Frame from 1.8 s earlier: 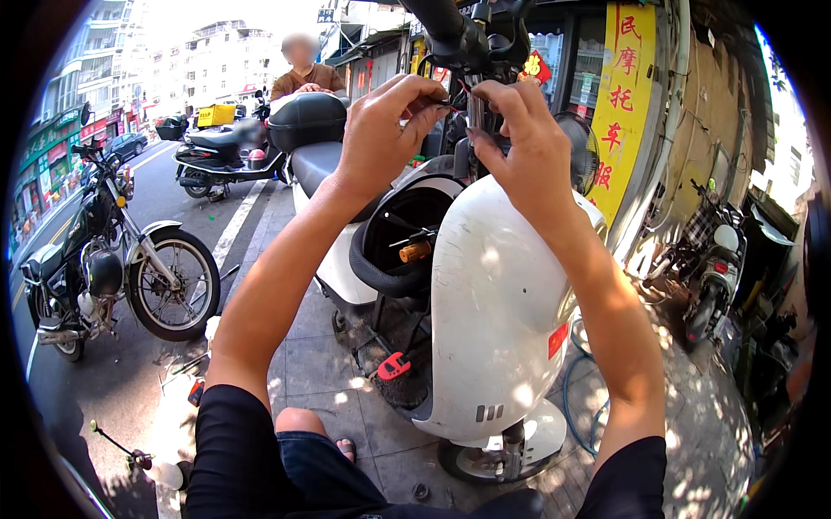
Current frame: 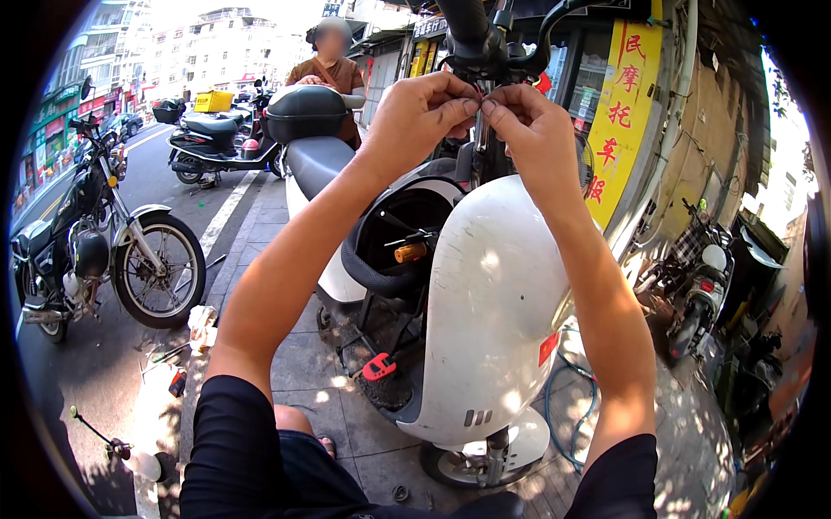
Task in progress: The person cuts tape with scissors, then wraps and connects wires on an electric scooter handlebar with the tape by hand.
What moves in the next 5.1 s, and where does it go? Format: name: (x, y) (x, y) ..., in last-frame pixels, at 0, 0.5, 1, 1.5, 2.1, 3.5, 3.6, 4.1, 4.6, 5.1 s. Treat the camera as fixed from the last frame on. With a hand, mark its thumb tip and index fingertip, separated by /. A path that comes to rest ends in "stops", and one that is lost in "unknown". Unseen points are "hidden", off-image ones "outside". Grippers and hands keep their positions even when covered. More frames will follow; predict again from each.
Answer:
left hand: (473, 105)/(473, 102) (476, 107)/(474, 105) (476, 105)/(474, 101) (478, 100)/(474, 93) (472, 114)/(472, 96) (465, 93)/(454, 97) (463, 91)/(454, 96) (467, 90)/(464, 94) (460, 103)/(458, 92) (456, 99)/(456, 98)
right hand: (490, 107)/(493, 105) (492, 106)/(491, 107) (494, 92)/(488, 106) (495, 91)/(486, 104) (493, 98)/(487, 109) (480, 103)/(473, 107) (478, 103)/(474, 106) (478, 97)/(469, 100) (477, 99)/(471, 102) (472, 107)/(472, 102)

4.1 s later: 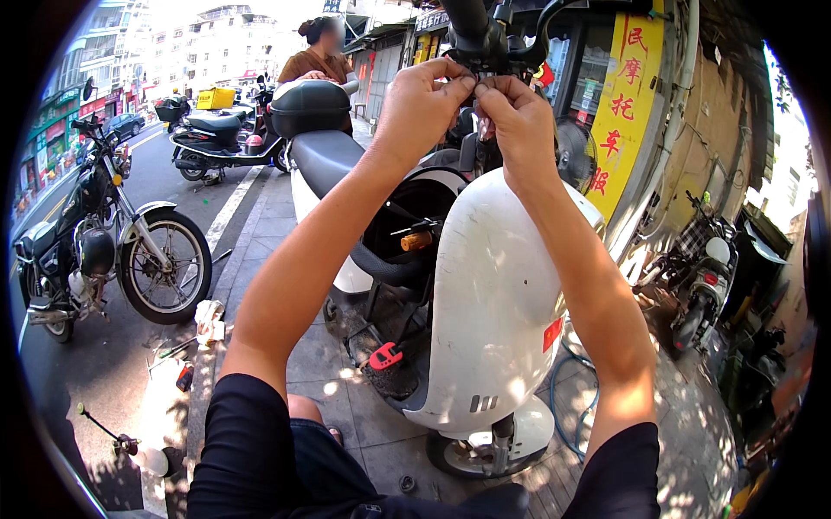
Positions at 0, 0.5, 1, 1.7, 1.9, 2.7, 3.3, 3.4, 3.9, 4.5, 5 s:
thin red and black scooter wires: (476, 82) (473, 89) (468, 87) (468, 91) (470, 90) (474, 90) (481, 91) (482, 91) (488, 92) stops
left hand: (469, 82)/(467, 86) (463, 95)/(460, 84) (459, 91)/(459, 90) (466, 79)/(465, 89) (466, 79)/(467, 90) (464, 91)/(459, 93) (471, 95)/(467, 90) (472, 94)/(470, 90) (474, 97)/(477, 94) stops
right hand: (480, 89)/(472, 92) (479, 91)/(474, 94) (475, 98)/(475, 94) (474, 99)/(476, 89) (474, 100)/(477, 90) (480, 95)/(474, 103) (491, 110)/(497, 90) (490, 112)/(496, 90) (494, 100)/(497, 93) (501, 109)/(505, 92) (497, 100)/(491, 105)

